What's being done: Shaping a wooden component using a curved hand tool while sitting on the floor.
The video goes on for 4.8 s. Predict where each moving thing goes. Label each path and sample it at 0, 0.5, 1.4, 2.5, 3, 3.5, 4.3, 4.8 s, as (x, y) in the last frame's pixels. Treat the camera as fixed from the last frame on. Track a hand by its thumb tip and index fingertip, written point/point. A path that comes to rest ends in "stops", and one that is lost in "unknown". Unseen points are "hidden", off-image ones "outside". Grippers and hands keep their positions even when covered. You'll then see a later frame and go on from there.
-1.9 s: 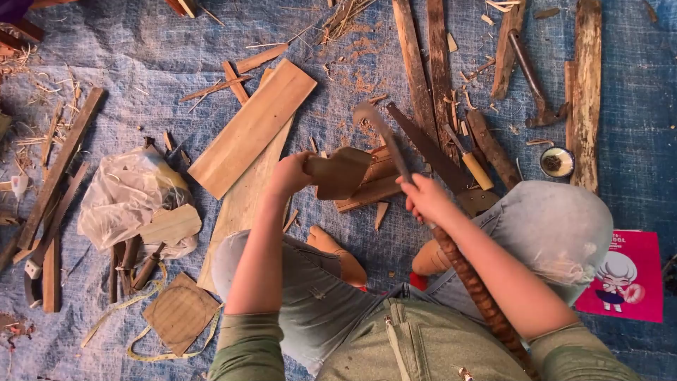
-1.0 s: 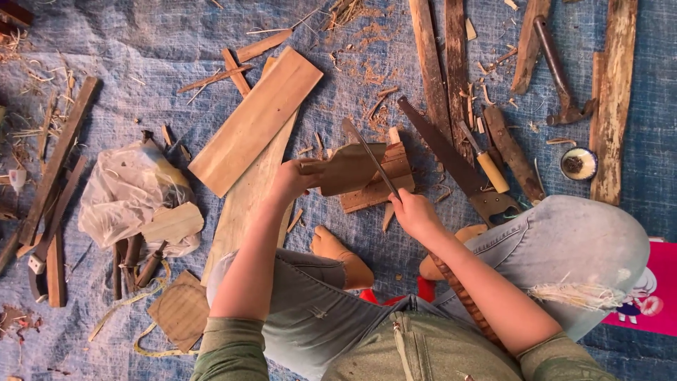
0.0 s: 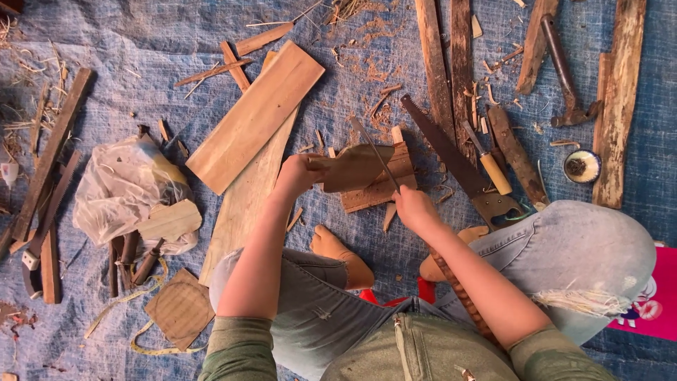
right hand: (397, 193)/(403, 189) (396, 195)/(400, 186) (400, 189)/(404, 193) (401, 181)/(402, 189) (398, 182)/(401, 193) (393, 190)/(404, 197) (396, 188)/(391, 200) (393, 190)/(388, 201)

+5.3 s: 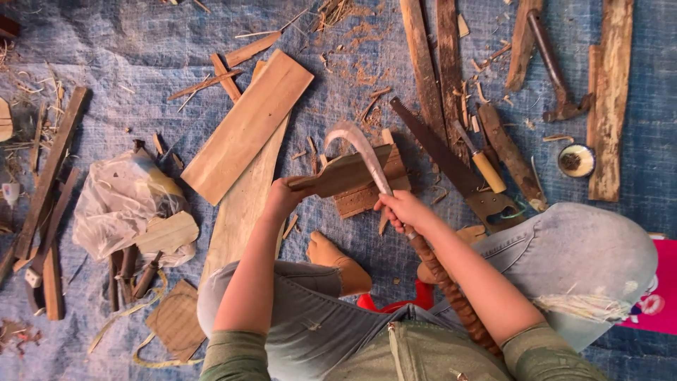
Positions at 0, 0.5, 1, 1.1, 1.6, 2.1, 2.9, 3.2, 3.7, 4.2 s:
long-handled curved billhook: (401, 216) (407, 220) (405, 218) (409, 214) (408, 213) (411, 213) (417, 217) (410, 219) (415, 215) (418, 213)
right hand: (383, 195)/(379, 207) (391, 197)/(394, 205) (389, 201)/(388, 212) (390, 196)/(386, 207) (389, 192)/(386, 203) (391, 188)/(388, 202) (396, 190)/(400, 202) (393, 201)/(391, 212) (393, 196)/(395, 211) (397, 193)/(395, 203)

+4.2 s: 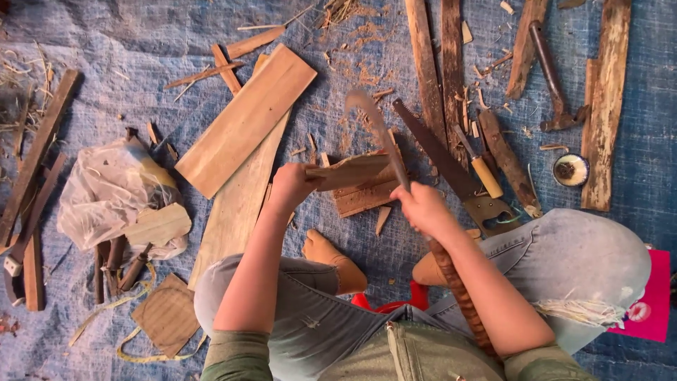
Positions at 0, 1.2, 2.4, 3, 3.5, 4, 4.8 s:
paddle-shaped wooden board: (349, 171) (350, 174) (372, 186) (373, 194) (379, 171) (329, 183) (324, 180)
long-handled curved billhook: (420, 214) (408, 218) (472, 198) (465, 194) (422, 200) (421, 212) (392, 224)
left hand: (324, 182)/(319, 171) (325, 182)/(319, 171) (319, 185)/(318, 177) (313, 156)/(313, 155) (397, 229)/(388, 178) (313, 187)/(314, 172) (317, 178)/(307, 170)
right hand: (399, 193)/(397, 203) (391, 200)/(389, 211) (449, 172)/(454, 168) (435, 187)/(440, 174) (393, 182)/(402, 177) (403, 185)/(398, 199) (376, 198)/(379, 201)

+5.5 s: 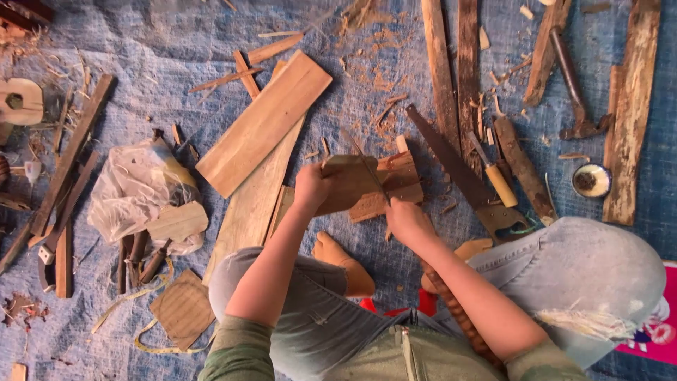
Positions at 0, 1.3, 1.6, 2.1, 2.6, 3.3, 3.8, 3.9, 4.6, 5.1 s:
long-handled curved billhook: (404, 224) (416, 221) (411, 223) (423, 219) (418, 224) (408, 233) (411, 230) (420, 227) (405, 231) (421, 225)
right hand: (390, 207)/(394, 214) (395, 189)/(402, 206) (392, 203)/(395, 218) (399, 196)/(408, 213) (390, 203)/(403, 219) (389, 217)/(392, 230) (390, 214)/(389, 224) (398, 206)/(397, 217) (388, 216)/(395, 220) (402, 203)/(397, 212)

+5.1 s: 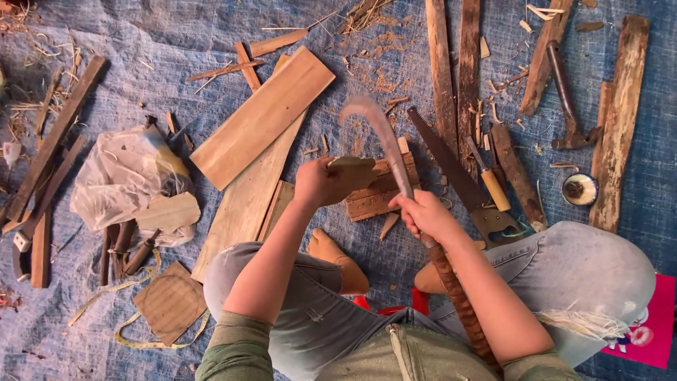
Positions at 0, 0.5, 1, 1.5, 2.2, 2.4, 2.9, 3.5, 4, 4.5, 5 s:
paddle-shaped wooden board: (345, 179) (344, 179) (363, 171) (426, 161) (377, 187) (367, 162) (345, 163) (367, 164) stops
long-handled curved billhook: (419, 220) (408, 227) (442, 220) (504, 160) (467, 183) (475, 189) (429, 214) (425, 211) stops
left hand: (335, 174)/(336, 169) (335, 175)/(336, 168) (356, 178)/(363, 170) (430, 232)/(451, 227) (371, 164)/(364, 157) (356, 158)/(347, 146) (306, 171)/(311, 140) (334, 176)/(334, 163) (337, 175)/(340, 164) stops
right hand: (401, 198)/(395, 207) (390, 212)/(389, 223) (422, 194)/(413, 205) (473, 133)/(487, 122) (440, 150)/(436, 142) (463, 153)/(450, 151) (419, 188)/(425, 184) (409, 186)/(416, 199) (407, 192)/(412, 202) (413, 192)/(409, 200) (410, 196)/(410, 205)

